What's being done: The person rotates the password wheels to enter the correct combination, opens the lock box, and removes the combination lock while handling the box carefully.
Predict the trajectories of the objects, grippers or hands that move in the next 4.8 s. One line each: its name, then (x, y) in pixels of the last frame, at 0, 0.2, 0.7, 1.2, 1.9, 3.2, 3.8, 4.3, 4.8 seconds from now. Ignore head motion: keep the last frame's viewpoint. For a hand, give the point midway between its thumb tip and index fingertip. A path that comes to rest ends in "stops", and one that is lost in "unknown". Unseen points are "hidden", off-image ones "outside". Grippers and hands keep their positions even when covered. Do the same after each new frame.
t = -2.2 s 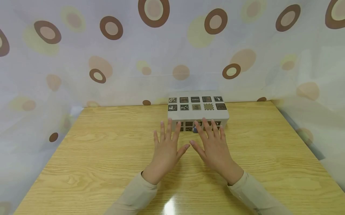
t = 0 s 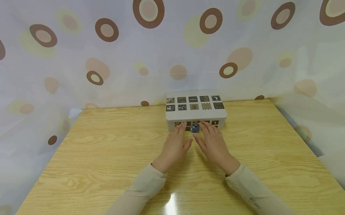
left hand: (192, 129) (193, 130) (194, 131) (197, 131) (197, 130) (199, 132) stops

